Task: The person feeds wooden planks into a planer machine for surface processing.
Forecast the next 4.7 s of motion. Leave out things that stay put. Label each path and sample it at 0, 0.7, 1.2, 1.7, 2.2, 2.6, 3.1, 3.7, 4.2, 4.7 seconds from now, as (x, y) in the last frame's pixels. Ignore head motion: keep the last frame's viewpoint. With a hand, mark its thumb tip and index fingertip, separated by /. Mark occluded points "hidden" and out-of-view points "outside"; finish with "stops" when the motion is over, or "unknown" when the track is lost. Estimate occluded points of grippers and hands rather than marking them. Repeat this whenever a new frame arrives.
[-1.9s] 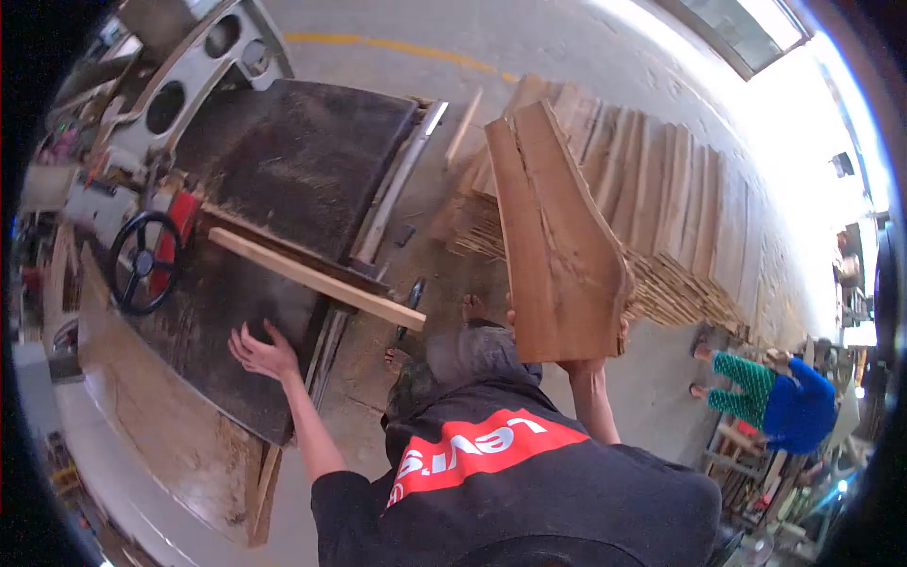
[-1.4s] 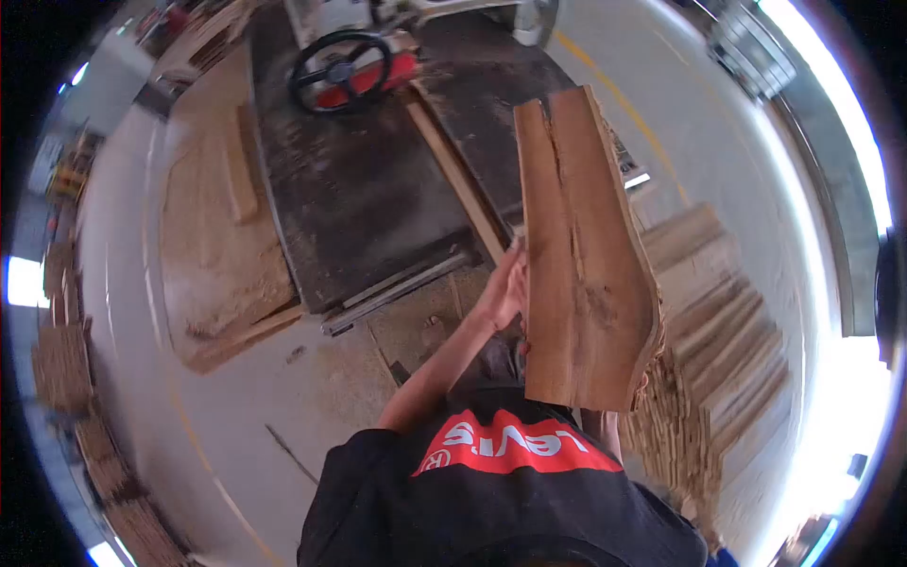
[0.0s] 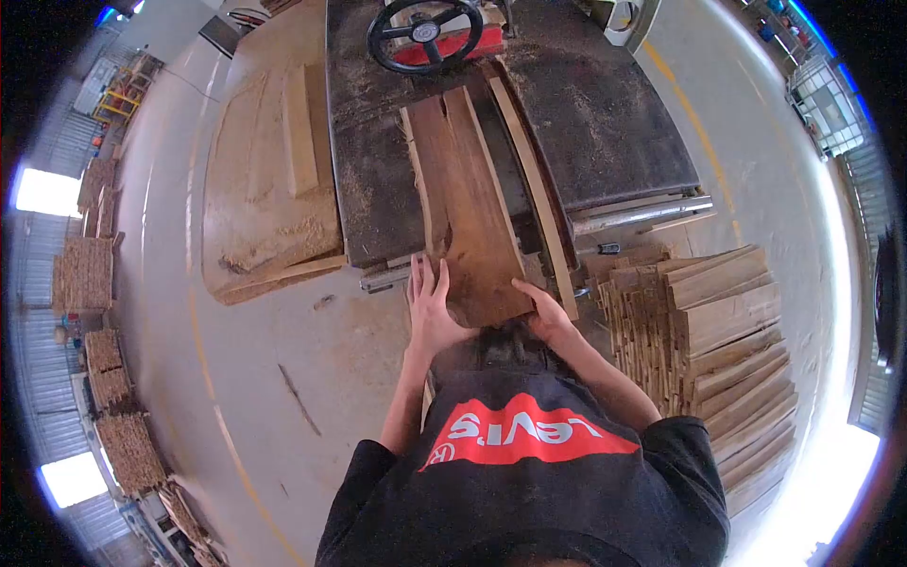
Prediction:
dark cracked plank with wavy bark edge: (465, 206) (444, 120) (411, 86) (398, 64) (405, 69) hidden hidden hidden hidden hidden
narrow light brown plank: (300, 130) (300, 130) (300, 130) (295, 124) (349, 177) (388, 201) (471, 184) (492, 153) (475, 112) (465, 91)
left hand: (480, 321)/(443, 257) (482, 235)/(444, 176) (428, 149)/(404, 119) (314, 160)/(292, 156) (333, 205)/(370, 180) (405, 238)/(429, 228) (508, 274)/(468, 240) (534, 236)/(483, 189) (509, 162)/(464, 130) (464, 169)/(451, 150)
right hand: (517, 278)/(507, 278) (507, 215)/(500, 238) (489, 155)/(488, 176) (474, 116)/(466, 133) (409, 248)/(387, 189) (478, 293)/(478, 252) (513, 295)/(496, 305) (514, 251)/(501, 262) (489, 183)/(484, 185) (467, 129)/(457, 147)

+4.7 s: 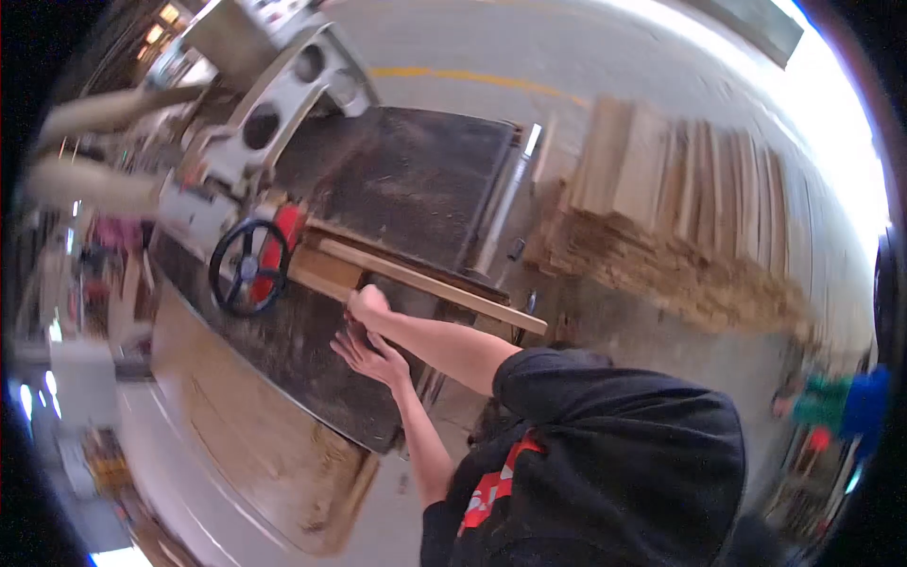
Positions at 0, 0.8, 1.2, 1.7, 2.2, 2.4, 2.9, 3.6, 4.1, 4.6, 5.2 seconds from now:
smooth golden plank: hidden (649, 159) (645, 159) (692, 164) (658, 203) (659, 191) (554, 232) (437, 340) (394, 360) (362, 333) (341, 318)
left hand: (369, 331)/(350, 326) (386, 319)/(354, 324) (384, 320)/(348, 325) (382, 321)/(351, 320) (382, 320)/(355, 320) (381, 321)/(354, 322) (380, 323)/(352, 323) (476, 388)/(383, 407) (378, 357)/(364, 372) (474, 370)/(400, 366) (421, 354)/(362, 345)
right hand: (345, 295)/(353, 311) (624, 217)/(617, 192) (617, 211)/(608, 198) (696, 206)/(713, 195) (656, 261)/(652, 258) (660, 245)/(656, 240) (638, 303)/(617, 289) (468, 194)/(404, 199) (462, 370)/(443, 331) (431, 344)/(425, 317) (391, 321)/(381, 300)

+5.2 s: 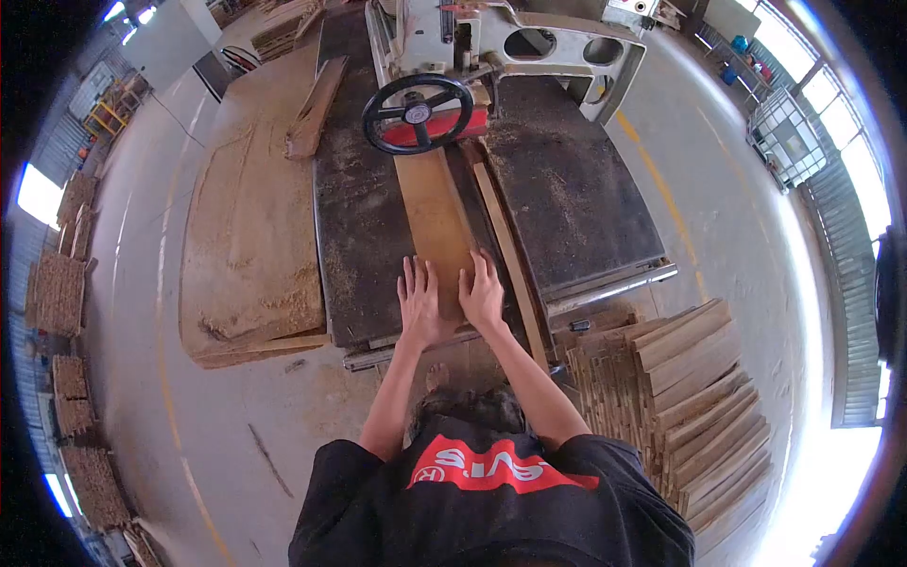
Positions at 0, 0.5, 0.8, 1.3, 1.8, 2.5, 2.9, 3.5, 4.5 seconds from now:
dark cracked plank with wavy bark edge: (316, 109) (316, 109) (316, 109) (227, 90) (235, 218) (346, 301) (436, 274) (463, 249) (442, 183)
smooth golden plank: (437, 227) (424, 187) (419, 179) (411, 167) hidden hidden hidden hidden hidden
left hand: (454, 314)/(427, 261) (442, 262)/(413, 212) (357, 176)/(345, 162) (318, 153)/(296, 143) (291, 303)/(307, 289) (424, 396)/(371, 350) (463, 376)/(427, 326) (465, 347)/(441, 296) (451, 279)/(429, 226)
right hand: (464, 271)/(476, 250) (446, 218)/(455, 201) (437, 190)/(442, 176) (422, 206)/(430, 180) (417, 273)/(416, 261) (412, 318)/(420, 314) (468, 341)/(493, 313) (470, 302)/(490, 272) (450, 229)/(456, 213)

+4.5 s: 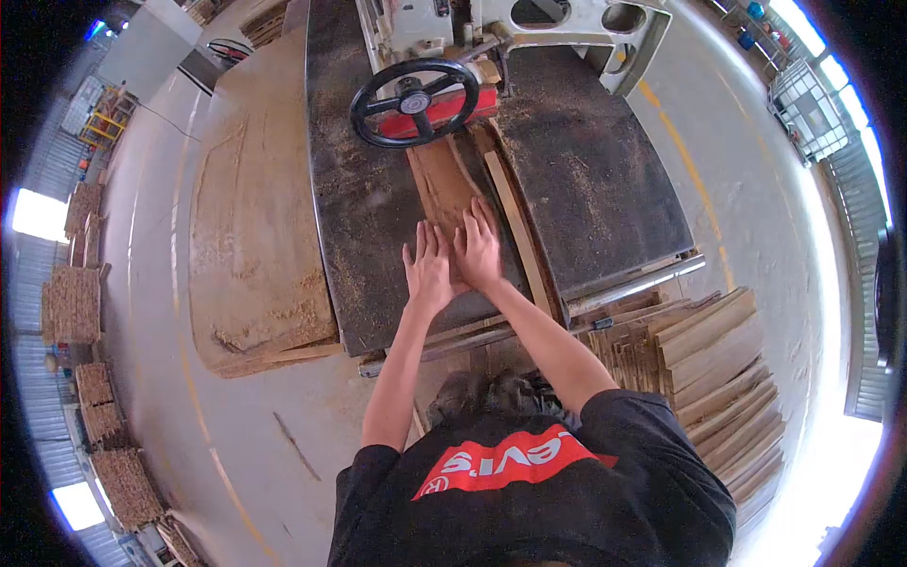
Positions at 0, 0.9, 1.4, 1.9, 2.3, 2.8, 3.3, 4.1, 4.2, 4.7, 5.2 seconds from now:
dark cracked plank with wavy bark edge: (448, 187) (438, 161) hidden hidden hidden hidden hidden hidden hidden hidden hidden
wide light plank with a centre crack: hidden hidden (740, 469) (740, 469) (740, 469) (749, 467) (748, 471) (740, 473) (738, 471) (705, 414) (556, 346)
left hand: (465, 283)/(438, 227) (458, 244)/(434, 217) (463, 243)/(446, 226) (464, 256)/(447, 238) (459, 252)/(441, 232) (465, 257)/(445, 240) (473, 260)/(453, 243) (453, 248)/(434, 233) (452, 248)/(433, 232) (456, 253)/(439, 237) (445, 324)/(447, 310)
right hand: (461, 229)/(467, 211) (561, 327)/(569, 307) (694, 410)/(697, 409) (695, 482)/(702, 488) (698, 497)/(703, 507) (695, 483)/(702, 492) (692, 473)/(693, 472) (703, 462)/(709, 496) (702, 470)/(700, 489) (680, 484)/(676, 456) (566, 453)/(600, 390)

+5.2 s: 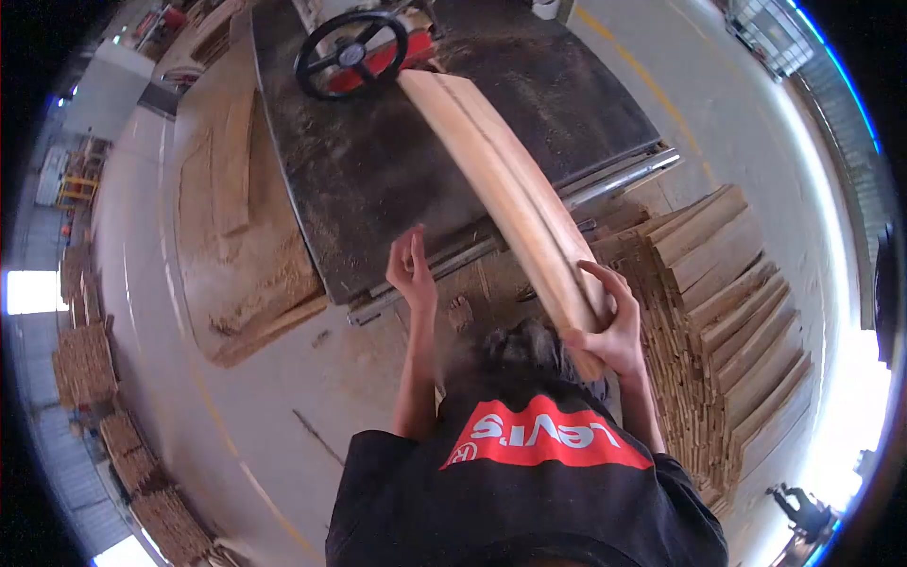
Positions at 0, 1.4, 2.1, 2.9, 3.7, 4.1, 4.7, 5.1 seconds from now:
smooth golden plank: (234, 163) (234, 163) (234, 163) (234, 163) (261, 195) (305, 245) (403, 237) (461, 205)
wide light plank with a centre crack: (513, 206) (372, 231) (439, 166) (379, 116) (364, 101) (364, 101) hidden hidden
left hand: (415, 239)/(416, 228) (374, 260)/(331, 254) (446, 222)/(408, 197) (298, 184)/(270, 177) (257, 241)/(281, 220) (306, 301)/(343, 251) (435, 309)/(442, 295) (497, 293)/(462, 270)
right hand: (564, 339)/(585, 265) (436, 290)/(429, 267) (463, 253)/(463, 222) (415, 151)/(414, 144) (383, 159)/(382, 148) (422, 263)/(417, 258) (489, 361)/(476, 319) (517, 296)/(505, 299)

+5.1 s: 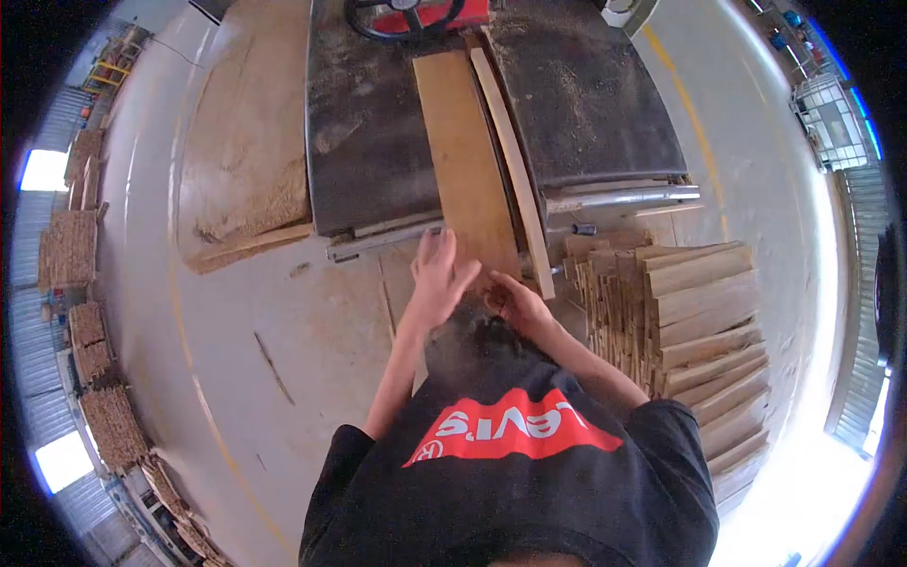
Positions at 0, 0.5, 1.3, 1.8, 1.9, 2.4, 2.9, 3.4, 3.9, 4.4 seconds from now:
dark cracked plank with wavy bark edge: hidden hidden hidden outside outside outside outside (238, 128) (337, 196) (351, 207)
smooth golden plank: (466, 170) (459, 136) (452, 98) (449, 73) (449, 70) (439, 50) (439, 50) hidden hidden hidden
long thin pale wooden strip: (517, 170) (517, 170) (517, 170) (517, 170) (517, 170) (517, 170) (494, 122) (496, 130) (466, 201) (498, 205)
left hand: (475, 265)/(448, 232) (473, 225)/(447, 190) (458, 167)/(433, 134) (430, 143)/(406, 115) (429, 140)/(409, 116) (411, 139)/(394, 124) (275, 135)/(245, 138) (269, 166)/(268, 160) (350, 249)/(393, 228) (360, 259)/(397, 235)
right hand: (495, 275)/(483, 274) (486, 237)/(470, 251) (469, 169)/(460, 185) (458, 118)/(449, 130) (455, 108)/(444, 119) (458, 204)/(464, 200) (517, 205)/(534, 190) (520, 215)/(535, 208) (486, 230)/(486, 228) (527, 243)/(527, 236)

